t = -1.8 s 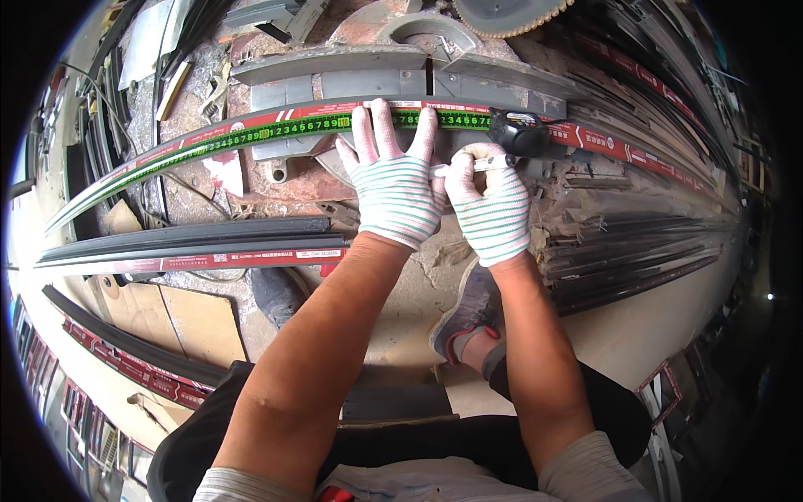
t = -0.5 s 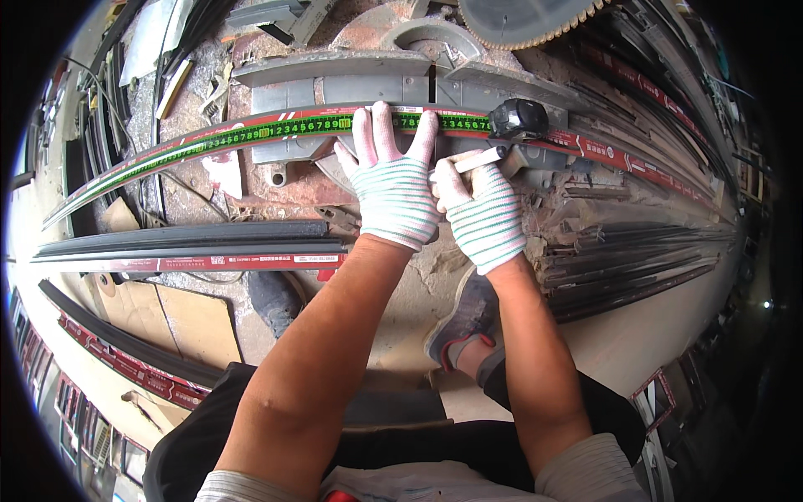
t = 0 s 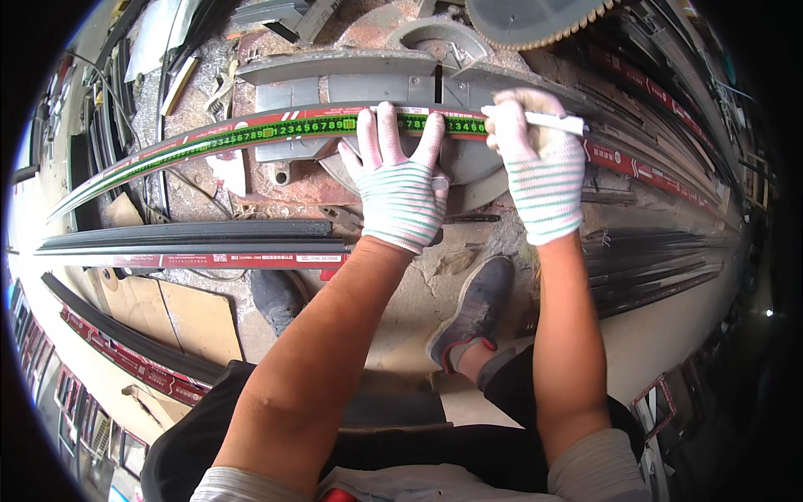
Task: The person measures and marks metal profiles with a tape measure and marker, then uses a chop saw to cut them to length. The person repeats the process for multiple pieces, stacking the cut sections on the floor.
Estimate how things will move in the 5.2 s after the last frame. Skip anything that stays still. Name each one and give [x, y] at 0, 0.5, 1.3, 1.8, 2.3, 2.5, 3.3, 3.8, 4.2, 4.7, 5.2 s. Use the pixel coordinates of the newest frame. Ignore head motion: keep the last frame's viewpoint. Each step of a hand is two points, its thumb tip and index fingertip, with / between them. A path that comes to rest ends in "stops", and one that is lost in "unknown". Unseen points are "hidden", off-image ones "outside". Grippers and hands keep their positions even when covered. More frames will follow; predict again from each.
white marker pen: [537, 119] [484, 84] [469, 82] [468, 85] [468, 86] [467, 87] [467, 86] [467, 86] [468, 86] [467, 86] [478, 81]
right hand: [499, 104]/[497, 103] [449, 99]/[447, 93] [445, 107]/[440, 98] [444, 109]/[441, 97] [446, 109]/[441, 98] [449, 110]/[439, 100] [447, 109]/[438, 99] [448, 109]/[438, 99] [448, 110]/[438, 99] [448, 108]/[439, 99] [455, 115]/[445, 96]

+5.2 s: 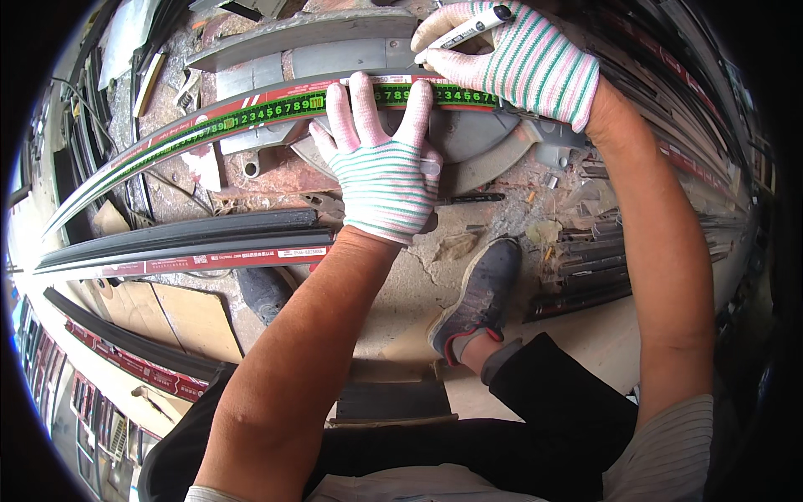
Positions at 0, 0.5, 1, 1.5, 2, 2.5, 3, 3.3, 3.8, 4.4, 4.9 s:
white marker pen: [465, 31] [508, 150] [467, 167] [469, 157] [489, 227] [479, 230] [479, 230] hidden hidden hidden hidden
black tape measure with green blade: [514, 103] [531, 89] [532, 89] [536, 90] [532, 81] [517, 83] [493, 168] [467, 236] [471, 223] [481, 211] [481, 211]
long red and grey metal profile: [445, 84] [445, 84] [445, 84] [445, 84] [445, 84] [445, 84] [452, 95] [449, 91] [450, 81] [464, 74] [455, 71]
left hand: [426, 153]/[428, 84] [426, 152]/[425, 82] [431, 153]/[425, 81] [433, 156]/[430, 82] [432, 147]/[431, 80] [422, 148]/[423, 81] [282, 115]/[267, 78] [222, 140]/[203, 109] [223, 131]/[208, 101] [239, 123]/[223, 83] [246, 116]/[219, 81]
right hand: [443, 79]/[429, 58] [469, 151]/[464, 136] [443, 171]/[446, 158] [448, 148]/[450, 150] [497, 205]/[487, 216] [510, 102]/[532, 51] [491, 204]/[508, 157] [464, 263]/[476, 229] [469, 232]/[474, 211] [569, 105]/[607, 56] [580, 111]/[596, 60]

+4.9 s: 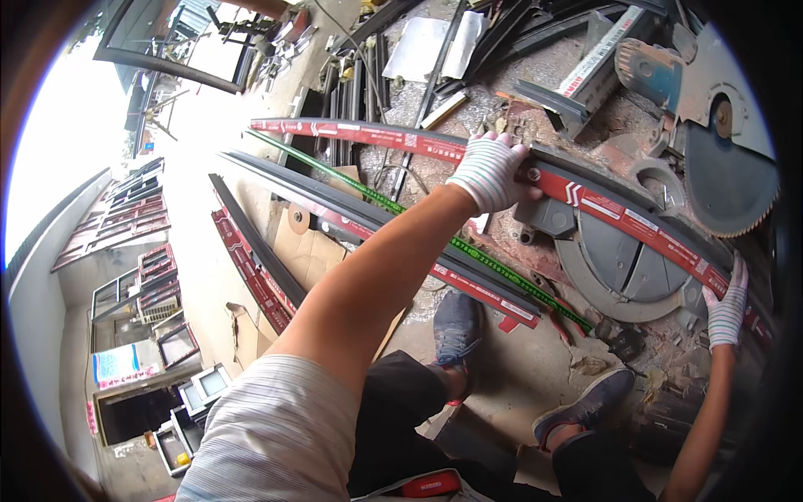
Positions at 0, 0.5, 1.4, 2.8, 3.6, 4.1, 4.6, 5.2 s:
long red and grey metal profile: [659, 236] [665, 234] [666, 235] [664, 231] [664, 230] [661, 230] [659, 229] [640, 214]
chop saw head with teal handle: [721, 132] [721, 132] [721, 132] [721, 132] [721, 132] [738, 161] [756, 201] [731, 285]
left hand: [535, 197]/[522, 157] [535, 191]/[518, 163] [527, 183]/[517, 166] [519, 160]/[514, 168] [531, 180]/[513, 161] [531, 174]/[517, 157] stops

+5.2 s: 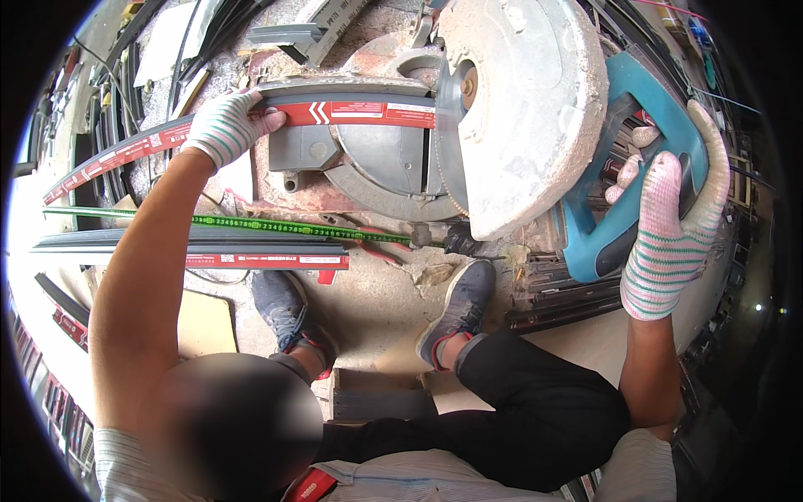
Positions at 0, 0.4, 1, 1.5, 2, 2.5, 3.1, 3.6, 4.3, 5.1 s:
chop saw head with teal handle: [533, 115] [526, 121] [521, 130] [522, 129] [521, 127] [528, 121] [522, 124] [520, 123] stops
right hand: [659, 156]/[688, 104] [652, 162]/[680, 113] [643, 181]/[672, 129] [634, 190]/[684, 140] [635, 184]/[679, 135] [651, 169]/[682, 117] [643, 184]/[679, 132] [633, 185]/[682, 135] [636, 191]/[670, 138] [627, 189]/[682, 144]

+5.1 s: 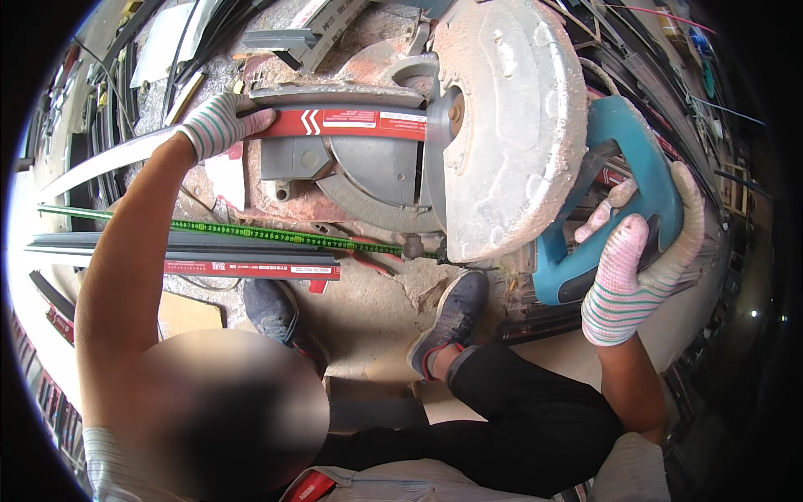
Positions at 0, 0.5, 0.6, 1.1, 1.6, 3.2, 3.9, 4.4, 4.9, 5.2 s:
long red and grey metal profile: [405, 123] [406, 124] [407, 122] [389, 117] [375, 118] [585, 174] [585, 174] [585, 174] [569, 164] [571, 162]
shorter red and grey metal profile: hidden hidden hidden hidden hidden [270, 118] [235, 133] [222, 132] [220, 137] [218, 145]
chop saw head with teal handle: [514, 138] [507, 138] [508, 138] [479, 100] [458, 93] [581, 85] [502, 11] [522, 21] stops
left hand: [275, 116]/[255, 124] [274, 116]/[255, 125] [272, 117]/[256, 123] [262, 115]/[246, 125] [253, 115]/[241, 128] [279, 113]/[269, 113] [212, 135]/[209, 107] [165, 133]/[173, 154] [164, 127]/[175, 151] [166, 142]/[173, 149]
right hand: [628, 211]/[686, 164] [623, 211]/[682, 166] [621, 212]/[681, 167] [587, 217]/[655, 170] [560, 232]/[625, 183] unknown

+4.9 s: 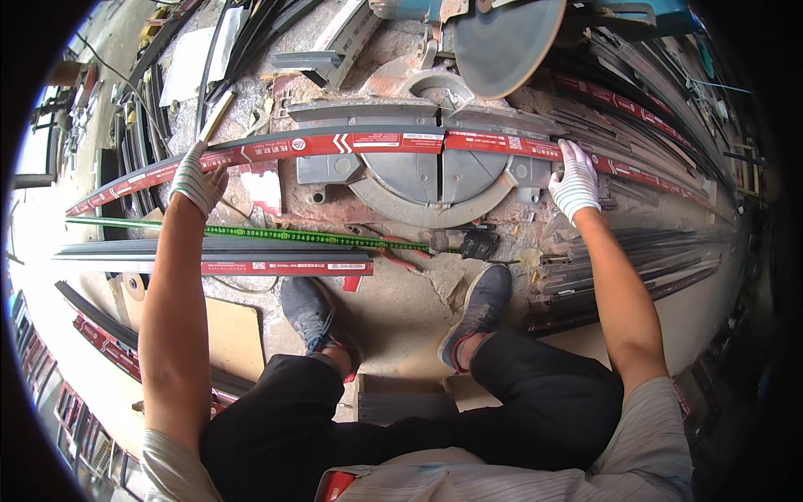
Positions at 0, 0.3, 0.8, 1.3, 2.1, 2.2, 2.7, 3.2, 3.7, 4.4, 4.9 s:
long red and grey metal profile: [577, 158] [580, 157] [578, 159] [575, 169] [564, 169] [562, 169] [561, 169] [558, 171] [564, 176] [570, 188] [568, 195]
shorter red and grey metal profile: [257, 149] [257, 157] [260, 169] [260, 162] [255, 166] [255, 167] [259, 169] [261, 176] [266, 188] [255, 197] [259, 205]
left hand: [205, 140]/[214, 162] [207, 153]/[213, 160] [218, 177]/[222, 181] [213, 172]/[228, 173] [246, 168]/[255, 173] [250, 169]/[262, 174] [260, 168]/[271, 173] [288, 173]/[301, 178] [350, 179]/[367, 183] [181, 190]/[207, 183] [255, 186]/[284, 183]

